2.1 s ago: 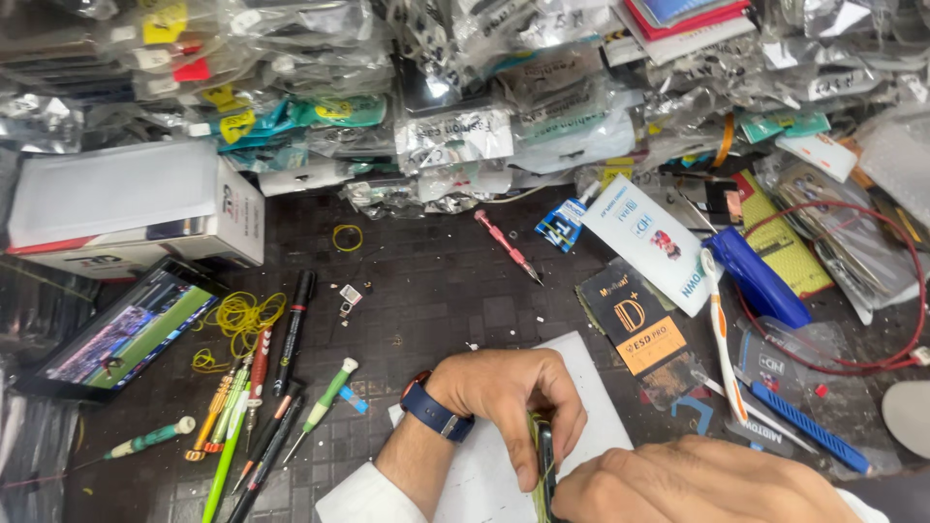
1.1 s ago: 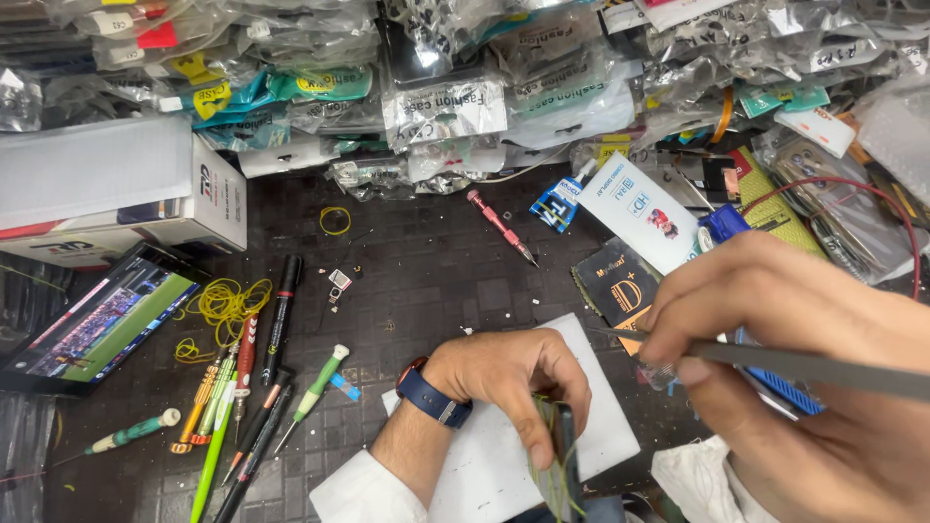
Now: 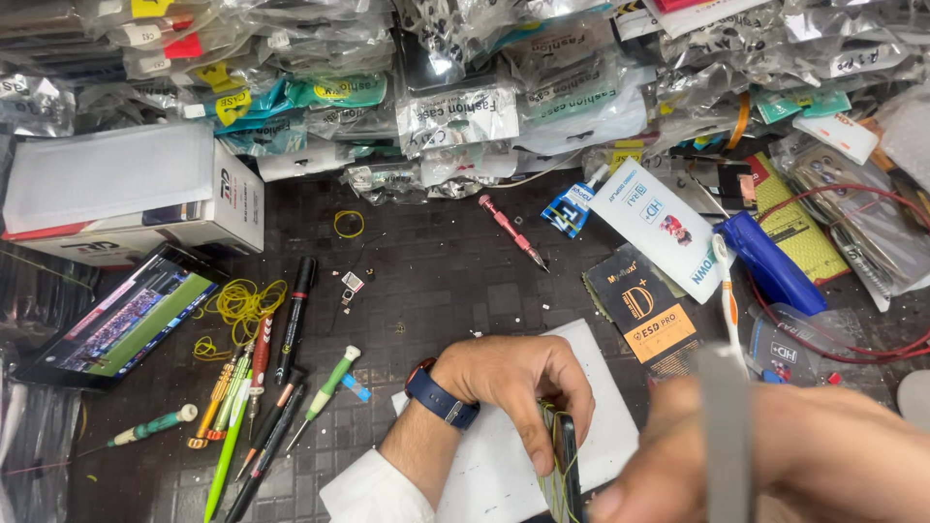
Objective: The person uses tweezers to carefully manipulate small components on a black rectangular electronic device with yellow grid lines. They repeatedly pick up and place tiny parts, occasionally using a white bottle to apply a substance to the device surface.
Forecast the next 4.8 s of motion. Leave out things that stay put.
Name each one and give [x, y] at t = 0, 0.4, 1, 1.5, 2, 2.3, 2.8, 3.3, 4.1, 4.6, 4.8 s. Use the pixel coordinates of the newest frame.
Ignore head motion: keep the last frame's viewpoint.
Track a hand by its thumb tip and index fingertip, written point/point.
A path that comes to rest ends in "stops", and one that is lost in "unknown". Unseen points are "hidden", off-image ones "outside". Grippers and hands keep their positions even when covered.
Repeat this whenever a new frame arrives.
black phone wrapped in yellow rubber bands: [564, 468] [561, 462] [555, 465] [544, 467] [552, 475] [557, 479] [565, 480] [569, 475] [574, 483] [581, 509] [588, 515]
metal tweezers: [725, 436] [738, 480] outside outside outside outside [712, 491] [671, 472] outside outside outside
left hand: [542, 472]/[565, 447] [539, 459]/[562, 437] [533, 458]/[560, 433] [522, 474]/[552, 447] [530, 474]/[561, 447] [532, 473]/[564, 445] [538, 471]/[570, 443] [543, 473]/[555, 441] [545, 484]/[555, 443] [550, 505]/[558, 464] [555, 508]/[565, 466]
right hand: outside/[641, 491] outside/[812, 507] outside/[700, 492] outside outside/[709, 493] outside/[716, 485] [629, 493]/[663, 453] [598, 489]/[626, 465] outside outside outside

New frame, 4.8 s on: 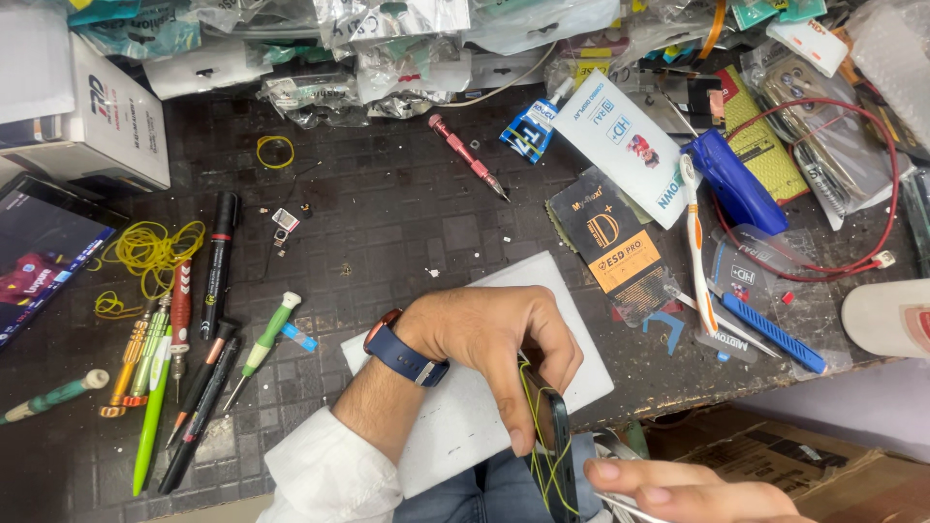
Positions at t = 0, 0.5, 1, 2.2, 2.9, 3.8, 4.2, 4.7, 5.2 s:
black phone wrapped in yellow rubber bands: [552, 450] [564, 447] [567, 446] [557, 445] [561, 443] [546, 452] [548, 454] [550, 439] [543, 429]
metal tweezers: [628, 508] [619, 505] [622, 506] [723, 399] [715, 511] outside [607, 520] [611, 475] [703, 364]
left hand: [519, 447]/[528, 405] [530, 447]/[530, 402] [533, 442]/[538, 404] [524, 445]/[530, 398] [526, 442]/[533, 404] [512, 452]/[515, 404] [515, 456]/[515, 406] [523, 445]/[510, 390] [516, 439]/[508, 391]
right hand: outside/[655, 491] [725, 521]/[645, 489] outside/[713, 502] [631, 454]/[631, 420] [620, 482]/[637, 457] [627, 519]/[611, 491] outside/[629, 500] [655, 477]/[634, 451] [660, 361]/[673, 342]

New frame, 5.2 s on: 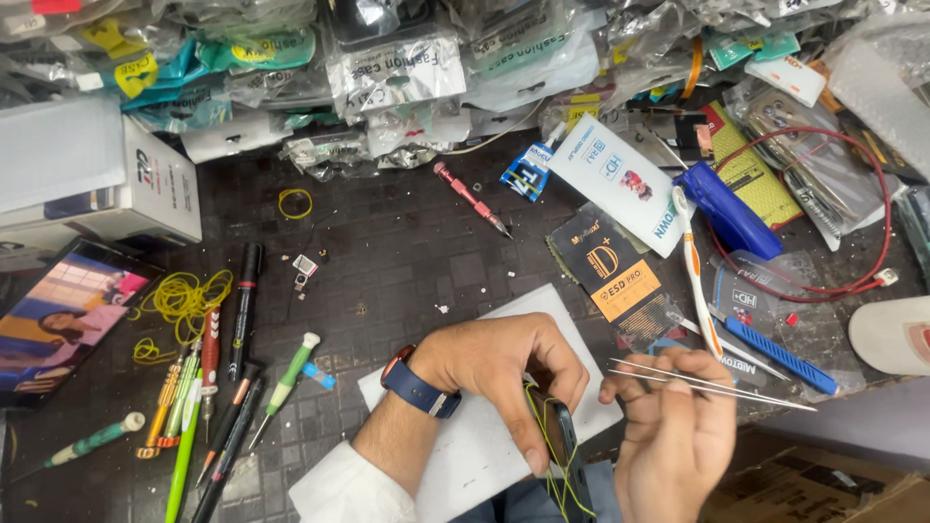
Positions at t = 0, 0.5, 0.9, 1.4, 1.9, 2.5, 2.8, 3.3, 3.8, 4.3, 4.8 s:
black phone wrapped in yellow rubber bands: [561, 456] [549, 458] [546, 463] [549, 464] [548, 466] [556, 467] [556, 469] [553, 466] [559, 464] [522, 420] [498, 435]
metal tweezers: [712, 385] [656, 359] [632, 341] [628, 336] [666, 357] [657, 288] [637, 290] stops
metal tweezers: [732, 347] [732, 347] [732, 347] [732, 347] [732, 347] [732, 347] [732, 347] [722, 354] [856, 415] [749, 420] [606, 336]
left hand: [535, 466]/[524, 419] [525, 477]/[549, 445] [523, 476]/[550, 441] [525, 477]/[550, 444] [523, 480]/[550, 443] [531, 481]/[554, 444] [531, 480]/[560, 443] [527, 476]/[553, 442] [530, 473]/[558, 440] [499, 444]/[523, 402] [480, 452]/[502, 405]
right hand: [673, 385]/[684, 365] [629, 377]/[638, 341] [608, 375]/[637, 335] [614, 369]/[648, 325] [623, 374]/[655, 347] [638, 345]/[665, 298] [692, 370]/[696, 346] [769, 395]/[775, 391] [884, 475]/[860, 469] [734, 446]/[688, 442] [625, 353]/[598, 367]

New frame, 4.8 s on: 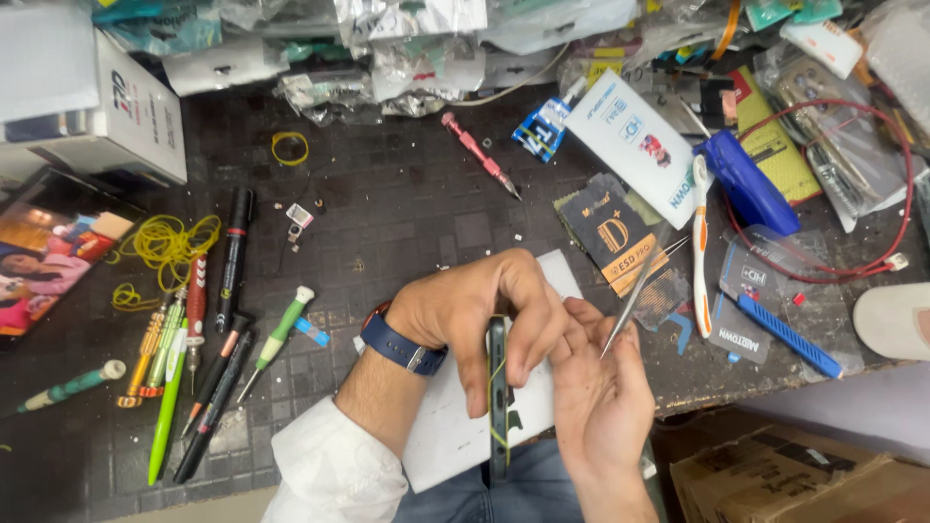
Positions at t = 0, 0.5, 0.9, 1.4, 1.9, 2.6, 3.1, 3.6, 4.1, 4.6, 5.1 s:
black phone wrapped in yellow rubber bands: [498, 398] [485, 402] [513, 414] [535, 397] [554, 402] [543, 404] [545, 405] [544, 407] stops
metal tweezers: [634, 295] [664, 372] [664, 346] [654, 344] [671, 299] [703, 341] [716, 394] [676, 418] [642, 375] [694, 377] [685, 385]
white rectangular sheet: [484, 370] [497, 377] [501, 363] stops
left hand: [479, 414]/[503, 369] [467, 426]/[484, 376] [491, 436]/[506, 381] [506, 417]/[537, 377] [534, 425]/[569, 381] [520, 432]/[528, 393] stops
right hand: [629, 324]/[601, 337] [638, 390]/[608, 379] [632, 363]/[607, 364] [626, 377]/[609, 387] [657, 341]/[625, 352] [627, 334]/[624, 322] [664, 355]/[670, 333] [615, 391]/[621, 380] [595, 369]/[599, 365] [655, 367]/[656, 365] [643, 368]/[644, 369]

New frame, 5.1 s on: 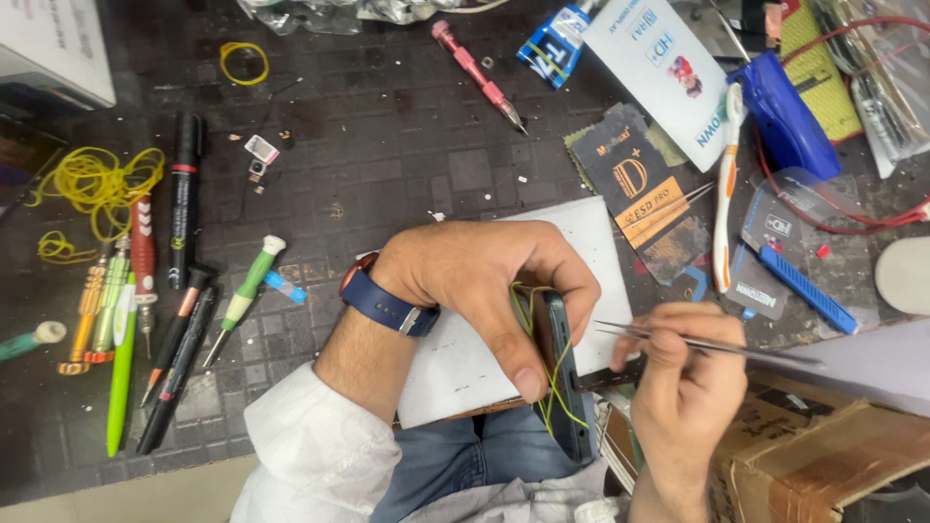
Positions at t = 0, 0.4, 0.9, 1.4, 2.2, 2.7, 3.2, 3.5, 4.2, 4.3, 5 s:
black phone wrapped in yellow rubber bands: [558, 375] [556, 374] [554, 376] [527, 379] [521, 377] [522, 366] [522, 368] [523, 369] [525, 367] [524, 366] [533, 367]
metal tweezers: [708, 344] [703, 348] [703, 360] [703, 353] [613, 348] [630, 336] [554, 364] [555, 363] [565, 351] [563, 349] [576, 347]
left hand: [526, 398]/[539, 353] [523, 403]/[541, 355] [523, 406]/[537, 355] [498, 404]/[512, 348] [492, 399]/[514, 347] [492, 394]/[507, 339] [494, 394]/[511, 339] stops
right hand: [657, 324]/[657, 325] [651, 322]/[656, 322] [657, 336]/[657, 330] [681, 355]/[656, 338] [584, 363]/[571, 348] [598, 354]/[602, 342] [574, 356]/[557, 338] [571, 353]/[555, 338] [546, 338]/[565, 332] [559, 336]/[570, 328] [565, 327]/[579, 323]

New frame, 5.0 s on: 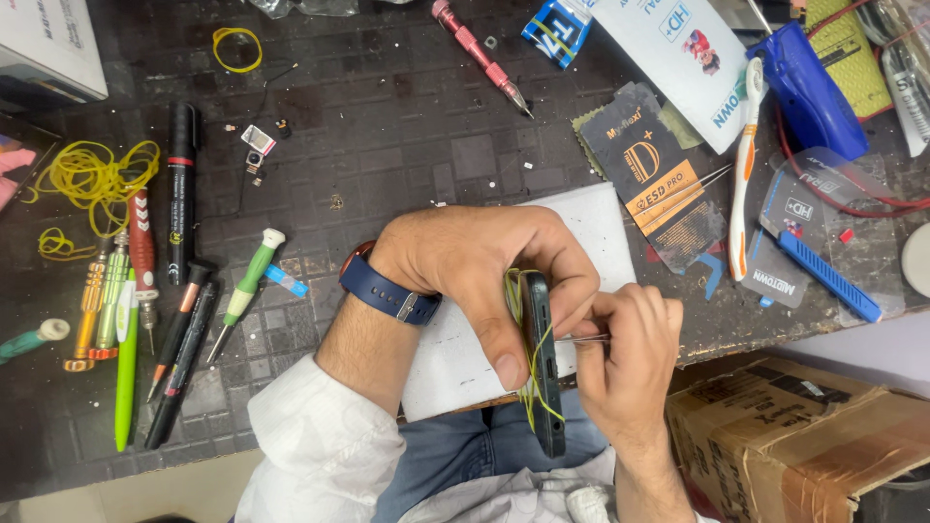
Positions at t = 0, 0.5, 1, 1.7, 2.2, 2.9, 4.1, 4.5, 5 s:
black phone wrapped in yellow rubber bands: [541, 362] [575, 362] [568, 357] [572, 361] [567, 367] [563, 347] [565, 363] [567, 365] [569, 354]
metal tweezers: [586, 338] [750, 343] [873, 418] [804, 386] [790, 325] [605, 411] [775, 467] [806, 403] [716, 511]
left hand: [506, 391]/[524, 332] [543, 383]/[576, 343] [541, 381]/[569, 340] [540, 385]/[561, 341] [532, 389]/[561, 348] [532, 383]/[555, 337] [530, 394]/[553, 348] [532, 393]/[556, 350] [541, 393]/[564, 346]
right hand: [573, 317]/[588, 313] [702, 335]/[696, 306] [869, 437]/[895, 387] [729, 394]/[731, 362] [637, 389]/[670, 344] [571, 429]/[618, 439] [718, 477]/[703, 415] [639, 393]/[657, 365] [603, 411]/[616, 397]

